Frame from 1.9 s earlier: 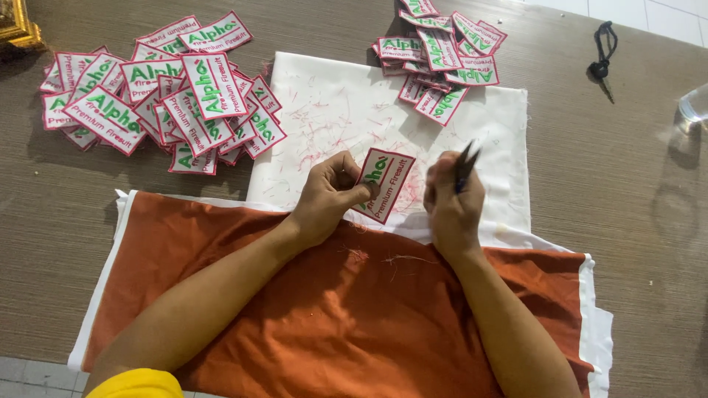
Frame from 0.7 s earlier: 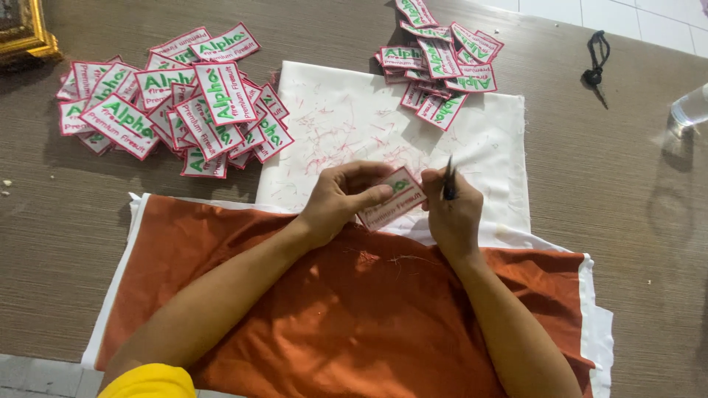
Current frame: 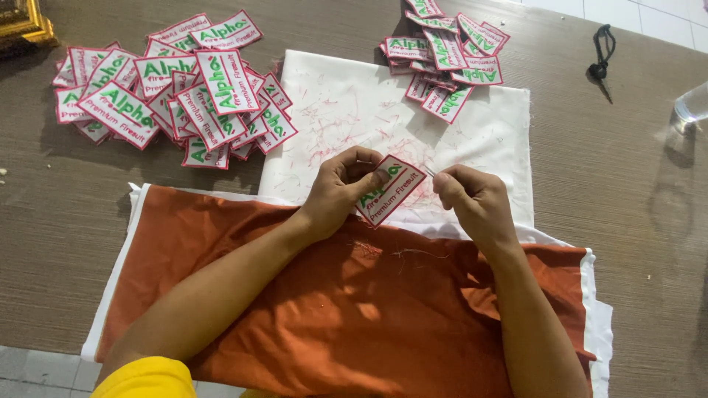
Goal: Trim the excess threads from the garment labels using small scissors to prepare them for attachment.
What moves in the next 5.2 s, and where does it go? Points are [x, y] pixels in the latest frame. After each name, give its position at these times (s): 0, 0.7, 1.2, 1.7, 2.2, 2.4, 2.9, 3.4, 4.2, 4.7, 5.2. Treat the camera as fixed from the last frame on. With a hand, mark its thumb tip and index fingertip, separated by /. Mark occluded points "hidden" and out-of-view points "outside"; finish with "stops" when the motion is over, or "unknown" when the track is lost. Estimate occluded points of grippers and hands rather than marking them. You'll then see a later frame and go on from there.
white Alpha label with red border: [389, 190] [391, 195] [398, 175] [398, 184] [395, 183] [400, 187] [403, 183] [401, 176] [407, 179] [414, 185] [412, 183]
small black thread snips: [438, 180] [454, 178] [462, 173] [425, 181] [434, 198] [423, 193] [438, 196] [417, 193] [422, 196] [466, 187] [463, 183]
left hand: [384, 174]/[384, 163] [387, 181]/[389, 168] [388, 179]/[389, 164] [392, 184]/[395, 169] [384, 183]/[392, 161] [383, 189]/[384, 155] [391, 188]/[389, 152] [376, 172]/[391, 154] [382, 173]/[392, 155] [384, 176]/[390, 156] [355, 146]/[365, 144]
right hand: [439, 173]/[435, 195] [435, 178]/[432, 181] [451, 169]/[450, 164] [408, 181]/[430, 173] [413, 190]/[432, 185] [408, 191]/[428, 183] [413, 188]/[434, 183] [405, 189]/[424, 182] [408, 192]/[426, 188] [440, 175]/[462, 166] [432, 173]/[428, 186]

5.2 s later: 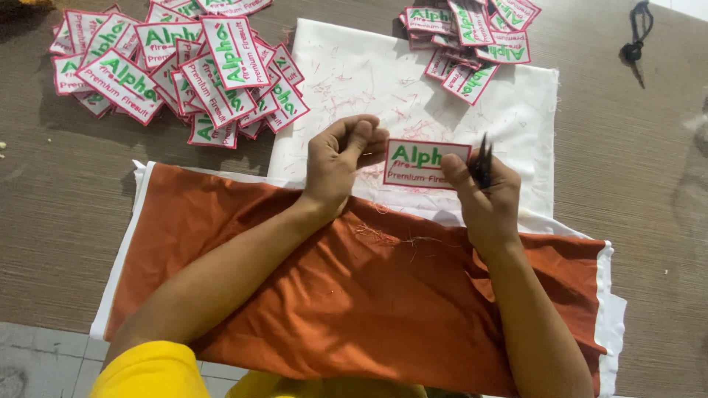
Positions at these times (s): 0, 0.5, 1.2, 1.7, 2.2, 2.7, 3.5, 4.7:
white Alpha label with red border: [427, 165] [463, 145] [463, 141] [439, 144] [444, 150] stops
small black thread snips: [482, 166] [521, 153] [519, 155] [460, 171] [456, 169] [445, 173] [439, 172] hidden
left hand: [367, 123]/[377, 121] [341, 100]/[362, 153] [367, 119]/[377, 123] [404, 156]/[410, 138] [407, 163]/[413, 137] [406, 162]/[408, 129] [405, 161]/[393, 121] [410, 165]/[400, 132]
right hand: [449, 155]/[444, 169] [496, 144]/[484, 156] [492, 145]/[482, 161] [442, 169]/[464, 157] [439, 163]/[461, 157] [427, 165]/[452, 160] [422, 169]/[447, 164] [442, 174]/[437, 180]

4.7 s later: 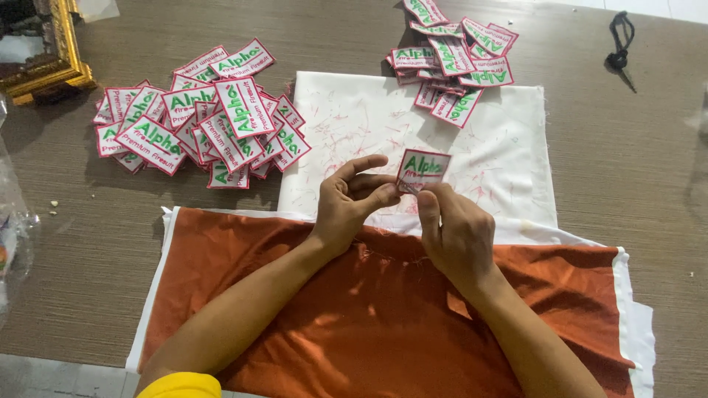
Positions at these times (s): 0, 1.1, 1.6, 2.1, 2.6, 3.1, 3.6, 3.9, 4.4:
white Alpha label with red border: [423, 172] [430, 173] [426, 178] [419, 171] [416, 170] [428, 185] [434, 196] [425, 189] [426, 199]
small black thread snips: hidden [475, 191] [484, 168] [424, 196] [422, 195] [444, 208] [442, 202] [464, 190] [433, 206]
left hand: [396, 188]/[385, 160] [391, 186]/[388, 161] [397, 193]/[399, 180] [394, 190]/[394, 173] [396, 191]/[397, 177] [402, 199]/[404, 186] [410, 204]/[412, 192] [397, 192]/[401, 183] [403, 201]/[407, 190]
right hand: [423, 194]/[423, 200] [432, 187]/[468, 172] [493, 172]/[481, 172] [410, 193]/[419, 189] [410, 194]/[418, 192] [412, 185]/[423, 174] [445, 194]/[443, 186] [444, 195]/[464, 182] [418, 199]/[423, 189]

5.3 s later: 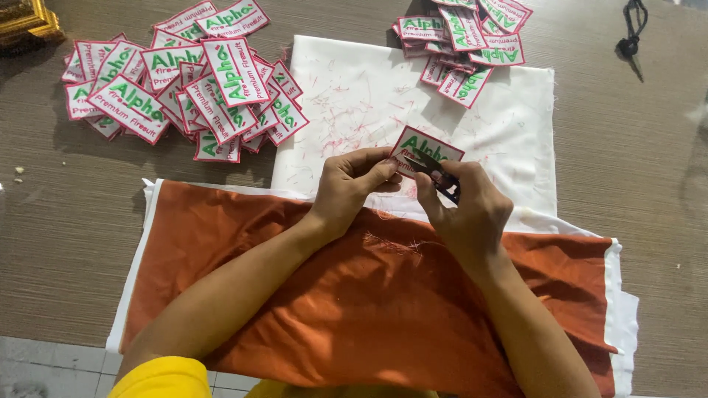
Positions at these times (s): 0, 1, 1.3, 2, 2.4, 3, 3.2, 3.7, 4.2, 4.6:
white Alpha label with red border: [426, 158] [424, 164] [426, 163] [424, 170] [425, 173] [421, 171] [422, 173] [426, 178] [420, 187] [425, 194]
small black thread snips: [435, 175] [433, 177] [440, 183] [436, 184] [436, 188] [435, 185] [434, 187] [475, 163] [479, 165] [495, 155]
left hand: [394, 163]/[398, 152] [395, 168]/[403, 159] [395, 166]/[397, 150] [395, 173]/[389, 143] [396, 177]/[389, 136] [394, 173]/[389, 143] [396, 176]/[393, 145] [395, 175]/[392, 145] [403, 181]/[407, 167] [408, 182]/[411, 167]
right hand: [420, 173]/[446, 168] [416, 175]/[439, 170] [419, 182]/[444, 171] [417, 182]/[438, 171] [418, 182]/[435, 179] [418, 184]/[439, 176] [418, 186]/[437, 178] [443, 163]/[459, 152] [461, 142]/[454, 147] [483, 139]/[466, 145]

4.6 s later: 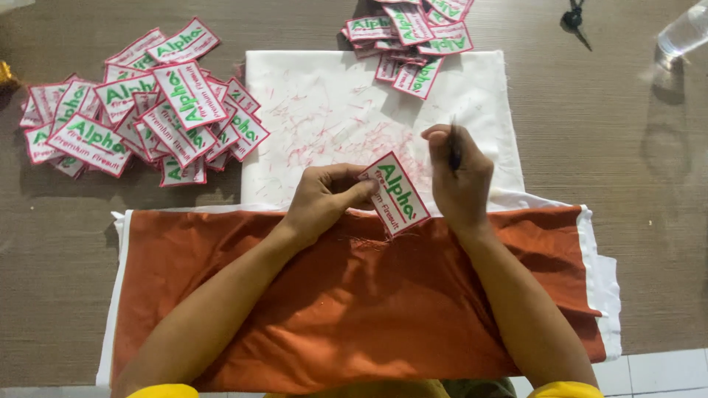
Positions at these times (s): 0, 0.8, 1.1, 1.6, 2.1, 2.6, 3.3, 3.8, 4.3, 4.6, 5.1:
white Alpha label with red border: [395, 193] [386, 202] [379, 196] [361, 183] [359, 185] [359, 190] [364, 188] [363, 183] [366, 182] [379, 165] [381, 166]
small black thread snips: [455, 147] [420, 171] [437, 147] [408, 169] [398, 183] [398, 184] [426, 168] [414, 166] [417, 178] [423, 172] [396, 174]
left hand: [377, 185]/[379, 169] [373, 189]/[377, 173] [366, 184]/[370, 166] [359, 180]/[355, 155] [362, 180]/[358, 154] [366, 186]/[363, 147] [366, 185]/[363, 157] [354, 176]/[355, 144] [346, 173]/[358, 147] [371, 186]/[374, 169] [364, 179]/[369, 167]
right hand: [441, 133]/[426, 141] [396, 163]/[408, 162] [416, 143]/[408, 151] [391, 168]/[405, 163] [378, 186]/[394, 172] [385, 187]/[401, 178] [401, 175]/[421, 169] [398, 175]/[416, 153] [382, 188]/[396, 169] [395, 162]/[396, 173] [385, 177]/[410, 167]

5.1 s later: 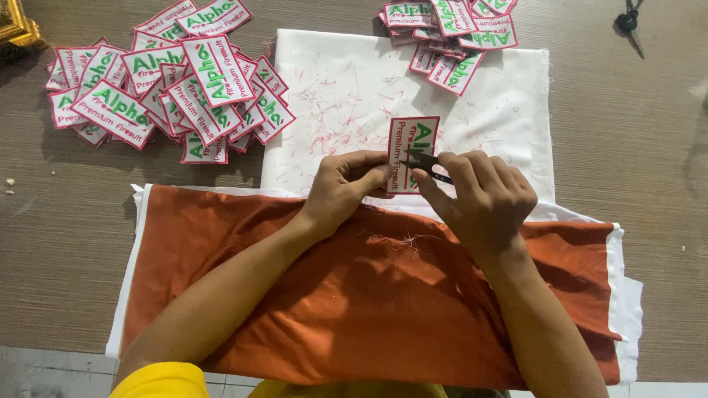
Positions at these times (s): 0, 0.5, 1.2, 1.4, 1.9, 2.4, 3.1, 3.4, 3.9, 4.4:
white Alpha label with red border: [412, 156] [410, 165] [414, 157] [416, 162] [400, 172] [401, 168] [398, 174] [399, 173] [412, 161] [403, 156]
small black thread snips: [428, 166] [433, 171] [469, 163] [455, 162] [433, 169] [428, 172] [431, 175] [438, 180] [452, 161] [451, 162]
left hand: [392, 168]/[398, 156] [391, 173]/[400, 162] [393, 165]/[402, 154] [393, 169]/[402, 158] [394, 171]/[397, 158] [393, 166]/[397, 154] [395, 168]/[400, 161] [396, 167]/[400, 161] [345, 157]/[342, 166] [392, 173]/[402, 155]
right hand: [416, 168]/[444, 160] [412, 168]/[433, 165] [448, 148]/[459, 151] [422, 154]/[422, 162] [420, 170]/[442, 162] [418, 169]/[437, 164] [409, 175]/[433, 167] [408, 172]/[428, 170] [433, 154]/[427, 165] [439, 158]/[444, 153]

